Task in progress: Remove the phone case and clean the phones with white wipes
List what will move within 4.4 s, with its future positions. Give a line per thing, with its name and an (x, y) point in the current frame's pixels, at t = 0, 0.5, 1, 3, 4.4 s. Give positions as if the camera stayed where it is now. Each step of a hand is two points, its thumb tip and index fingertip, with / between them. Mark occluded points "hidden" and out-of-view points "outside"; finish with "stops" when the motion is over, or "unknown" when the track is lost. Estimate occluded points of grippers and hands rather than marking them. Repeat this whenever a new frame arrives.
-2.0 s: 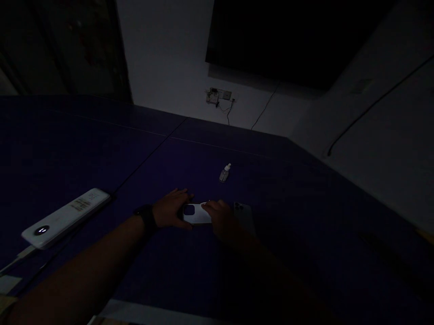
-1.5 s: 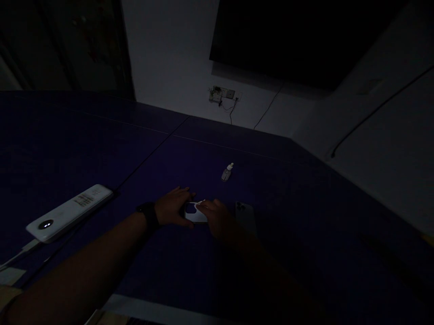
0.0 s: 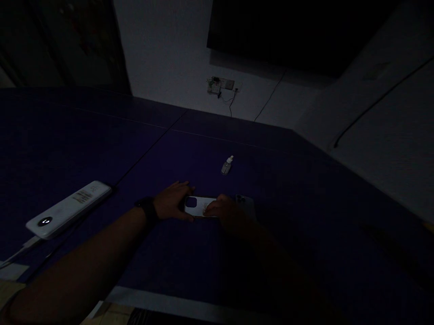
phone case: (204, 208) (203, 206) (204, 206) (206, 205) (209, 215)
white wipe: (207, 210) (203, 206) (212, 207) hidden (215, 203)
left hand: (191, 225)/(191, 200) (192, 223)/(191, 201) (191, 224)/(192, 200) (192, 219)/(195, 194) (197, 251)/(212, 196)

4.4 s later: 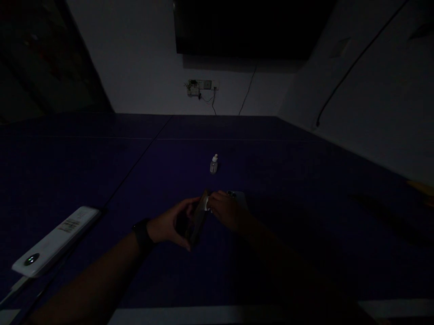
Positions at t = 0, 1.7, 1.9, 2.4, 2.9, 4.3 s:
phone case: (199, 218) (191, 219) stops
white wipe: (207, 204) (200, 209) (200, 200) (200, 204) (199, 220) (199, 212)
left hand: (190, 257)/(200, 198) (187, 266)/(195, 189) stops
right hand: (211, 207)/(207, 211) (202, 214)/(197, 216) (202, 209)/(196, 211) (202, 213)/(197, 215) (204, 225)/(198, 228) (203, 221)/(199, 224)

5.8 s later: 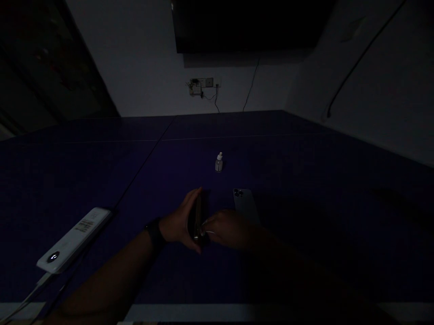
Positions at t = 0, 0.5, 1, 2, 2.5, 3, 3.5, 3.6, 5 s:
phone case: (197, 218) (197, 218) (197, 218) (197, 219) (197, 219) (193, 217) (197, 206) stops
white wipe: hidden (206, 221) (206, 223) (207, 208) (207, 201) (210, 223) (213, 220) (213, 220) hidden

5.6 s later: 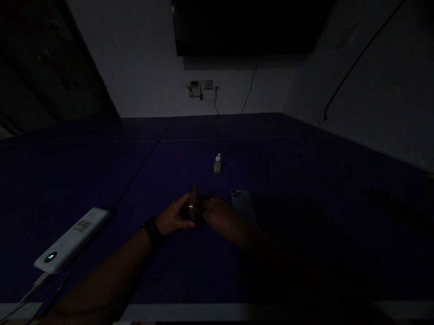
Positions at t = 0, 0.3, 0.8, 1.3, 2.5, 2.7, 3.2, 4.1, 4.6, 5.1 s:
white wipe: (205, 219) (209, 225) (206, 220) (204, 228) (200, 229) hidden hidden (202, 231) (204, 219) (204, 224)
right hand: (204, 217)/(198, 217) (205, 224)/(200, 227) (204, 221)/(198, 224) (203, 225)/(197, 229) (200, 226)/(194, 227) (202, 223)/(198, 223) unknown

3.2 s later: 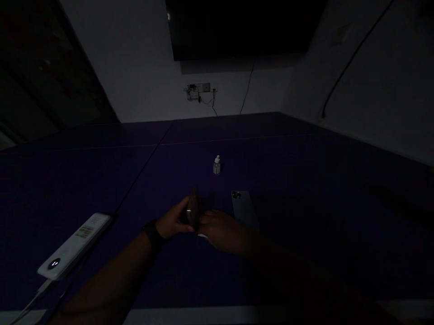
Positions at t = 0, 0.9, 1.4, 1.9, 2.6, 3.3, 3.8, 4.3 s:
white wipe: hidden (203, 233) (205, 221) (205, 226) hidden hidden hidden (208, 223)
left hand: (193, 233)/(199, 202) (193, 235)/(199, 203) (192, 233)/(199, 201) (193, 233)/(199, 202) (194, 231)/(199, 201) (194, 232)/(199, 201) (195, 228)/(199, 200) (188, 211)/(197, 202)

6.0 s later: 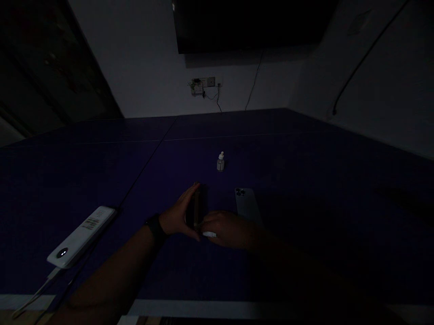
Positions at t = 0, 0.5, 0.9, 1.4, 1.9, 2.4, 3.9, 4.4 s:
white wipe: (210, 234) (208, 233) (208, 232) (207, 226) (207, 219) (207, 217) (204, 211) (204, 210)
right hand: (206, 237)/(199, 238) (205, 235)/(197, 238) (204, 234)/(197, 237) (204, 229)/(198, 231) (204, 219)/(200, 221) (206, 219)/(200, 220) (202, 213)/(195, 212) (203, 213)/(195, 210)

